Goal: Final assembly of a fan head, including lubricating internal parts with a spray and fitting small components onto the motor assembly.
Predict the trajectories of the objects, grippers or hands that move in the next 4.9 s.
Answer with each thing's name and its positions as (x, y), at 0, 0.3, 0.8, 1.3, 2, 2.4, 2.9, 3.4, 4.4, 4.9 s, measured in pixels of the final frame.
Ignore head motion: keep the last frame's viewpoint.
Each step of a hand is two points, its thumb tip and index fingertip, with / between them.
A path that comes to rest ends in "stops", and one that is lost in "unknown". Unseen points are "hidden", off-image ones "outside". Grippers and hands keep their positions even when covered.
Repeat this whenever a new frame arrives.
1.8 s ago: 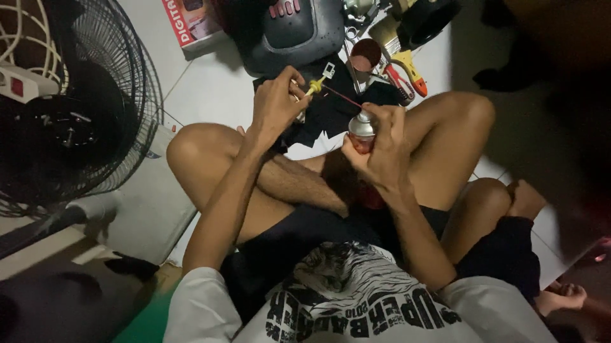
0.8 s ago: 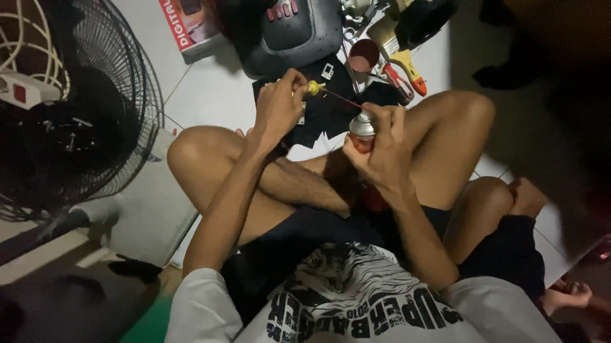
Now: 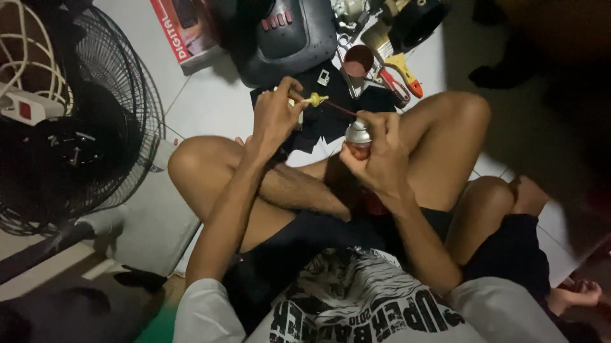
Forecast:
red aerosol spray can: (362, 161) (362, 164) (367, 161) (364, 162) (365, 159) (379, 139) hidden hidden outside outside
yellow plastic gear with shaft: (314, 99) (314, 100) (310, 103) (309, 104) (309, 100) (312, 100) (312, 96) (309, 74) (308, 69) (297, 69)
small black wiping rag: (378, 99) (378, 99) (378, 99) (378, 99) (378, 99) (378, 99) (378, 99) (378, 99) (385, 116) (360, 118)
left hand: (304, 106)/(299, 92) (304, 106)/(299, 95) (299, 92)/(291, 104) (299, 89)/(290, 111) (303, 102)/(298, 99) (302, 108)/(304, 105) (301, 97)/(300, 102) (296, 73)/(299, 79) (288, 69)/(294, 77) (309, 93)/(313, 97)
right hand: (345, 150)/(359, 117) (346, 155)/(357, 123) (349, 148)/(367, 116) (347, 150)/(359, 120) (346, 145)/(361, 114) (357, 120)/(384, 80) unknown

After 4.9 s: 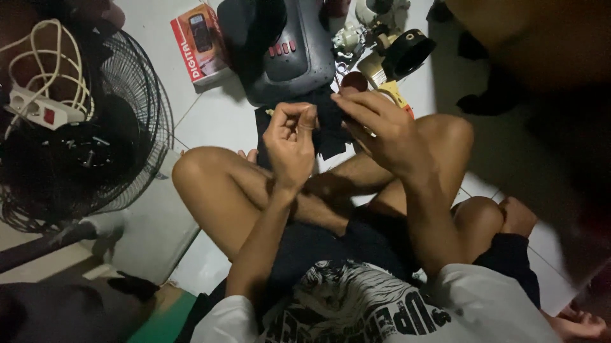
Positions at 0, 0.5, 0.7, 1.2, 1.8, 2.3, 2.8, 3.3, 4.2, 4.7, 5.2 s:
yellow plastic gear with shaft: (301, 88) (289, 87) (284, 87) (325, 82) (322, 71) (333, 79) (324, 78) (336, 83) (341, 89) (312, 88) (212, 38)
small black wiping rag: (351, 122) (360, 113) (430, 75) (338, 108) (353, 113) (350, 100) (354, 109) (353, 113) (357, 109) (343, 132) (324, 140)
left hand: (311, 108)/(315, 112) (332, 108)/(335, 111) (262, 96)/(271, 99) (302, 99)/(314, 97) (299, 85)/(315, 85) (325, 103)/(326, 92) (316, 102)/(316, 100) (321, 103)/(322, 95) (327, 103)/(338, 110) (294, 101)/(312, 106) (198, 56)/(223, 65)
right hand: (343, 114)/(334, 100) (380, 110)/(383, 110) (446, 94)/(449, 74) (335, 118)/(343, 121) (362, 112)/(373, 117) (343, 89)/(347, 85) (365, 92)/(368, 88) (341, 96)/(351, 93) (352, 95)/(361, 80) (368, 106)/(375, 118) (379, 134)/(374, 118)

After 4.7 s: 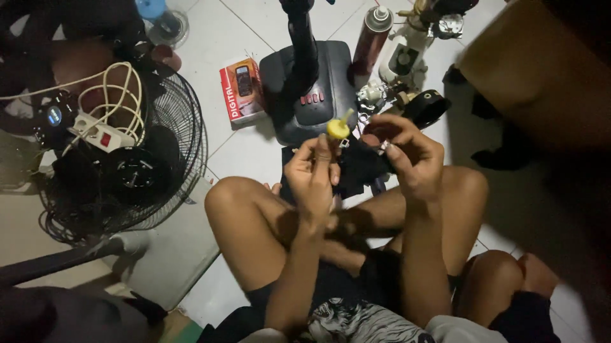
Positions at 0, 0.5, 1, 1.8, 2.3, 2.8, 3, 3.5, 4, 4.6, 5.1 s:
yellow plastic gear with shaft: (337, 129) (261, 87) (284, 101) (363, 126) (369, 142) (373, 151) (378, 154) hidden hidden (344, 162) hidden
small black wiping rag: (362, 164) (346, 169) (369, 173) (372, 150) (361, 147) (350, 164) (340, 167) (348, 166) (343, 158) stops
left hand: (321, 138)/(335, 144) (249, 100)/(267, 107) (275, 111)/(280, 116) (353, 136)/(351, 138) (360, 155)/(359, 157) (337, 173)/(341, 161) (340, 182)/(340, 174) (342, 179)/(324, 186) (338, 155)/(335, 159) (337, 158)/(339, 158) (341, 164)/(346, 159)
right hand: (384, 146)/(390, 157) (393, 173)/(389, 158) (421, 189)/(426, 187) (402, 166)/(388, 166) (372, 156)/(391, 149) (357, 170)/(365, 157) (363, 174)/(368, 161) (365, 170)/(377, 166) (351, 150)/(352, 143) (352, 159)/(353, 153) (357, 159)/(356, 154)

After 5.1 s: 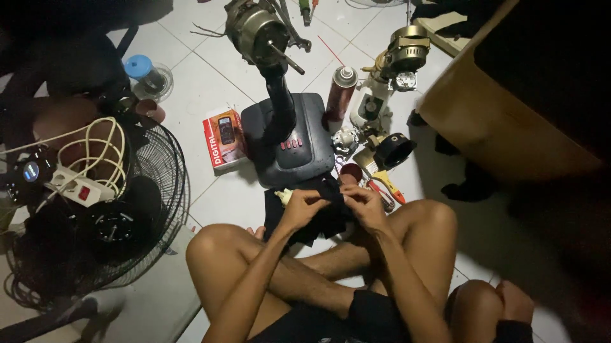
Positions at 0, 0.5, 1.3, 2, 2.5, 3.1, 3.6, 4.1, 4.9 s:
yellow plastic gear with shaft: hidden hidden (334, 154) (328, 185) (315, 188) hidden hidden (339, 172) (336, 218)
small black wiping rag: (327, 195) (333, 200) (323, 145) (328, 164) (323, 181) (329, 171) (339, 162) (348, 152) (343, 210)
left hand: (325, 204)/(330, 199) (325, 204)/(331, 199) (322, 158)/(323, 150) (316, 159)/(320, 170) (311, 160)/(322, 161) (353, 189)/(328, 165) (346, 174)/(317, 153) (338, 181)/(322, 159) (329, 224)/(329, 214)
right hand: (340, 199)/(339, 194) (346, 205)/(345, 201) (373, 169)/(360, 162) (331, 192)/(339, 176) (329, 198)/(322, 190) (356, 176)/(349, 173) (360, 152)/(354, 146) (367, 142)/(362, 136) (350, 199)/(348, 195)

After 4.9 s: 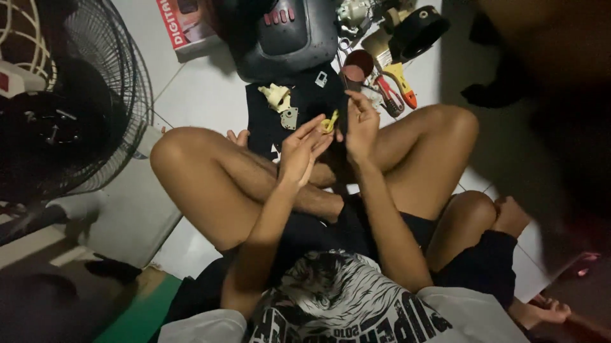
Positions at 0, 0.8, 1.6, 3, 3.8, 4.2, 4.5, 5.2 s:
yellow plastic gear with shaft: (328, 124) (288, 103) (254, 99) (265, 88) (273, 95) (264, 98) (265, 97) (288, 97)
small black wiping rag: (342, 114) (358, 142) (333, 132) stops
left hand: (320, 130)/(321, 118) (284, 114)/(280, 98) (252, 110)/(247, 94) (258, 99)/(255, 84) (264, 101)/(268, 89) (254, 100)/(262, 94) (258, 100)/(257, 90) (280, 110)/(278, 99)
right hand: (349, 100)/(346, 95) (352, 124)/(348, 118) (276, 151)/(277, 149) (307, 124)/(302, 116) (273, 163)/(272, 157) (278, 162)/(278, 157) (284, 161)/(284, 158) (281, 169)/(279, 170)

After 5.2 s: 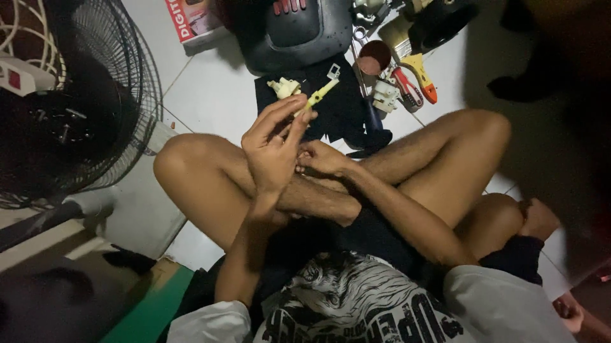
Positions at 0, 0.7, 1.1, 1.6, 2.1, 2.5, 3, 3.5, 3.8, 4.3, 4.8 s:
yellow plastic gear with shaft: (314, 98) (265, 82) (264, 83) (270, 83) (270, 84) (268, 85) (269, 85) stops
left hand: (305, 111)/(303, 100) (258, 87)/(256, 78) (259, 89)/(257, 83) (263, 93)/(263, 83) (263, 93)/(263, 83) (263, 92)/(260, 84) (263, 93)/(260, 85) (263, 96)/(264, 86) (264, 93)/(261, 85) stops
right hand: (298, 167)/(296, 168) (329, 99)/(322, 97) (321, 88)/(312, 84) (332, 89)/(329, 80) (323, 82)/(324, 80) (325, 85)/(324, 87) (322, 75)/(317, 75) (327, 71)/(323, 64) (324, 79)/(323, 79) (343, 127)/(338, 119) (351, 80)/(347, 73)

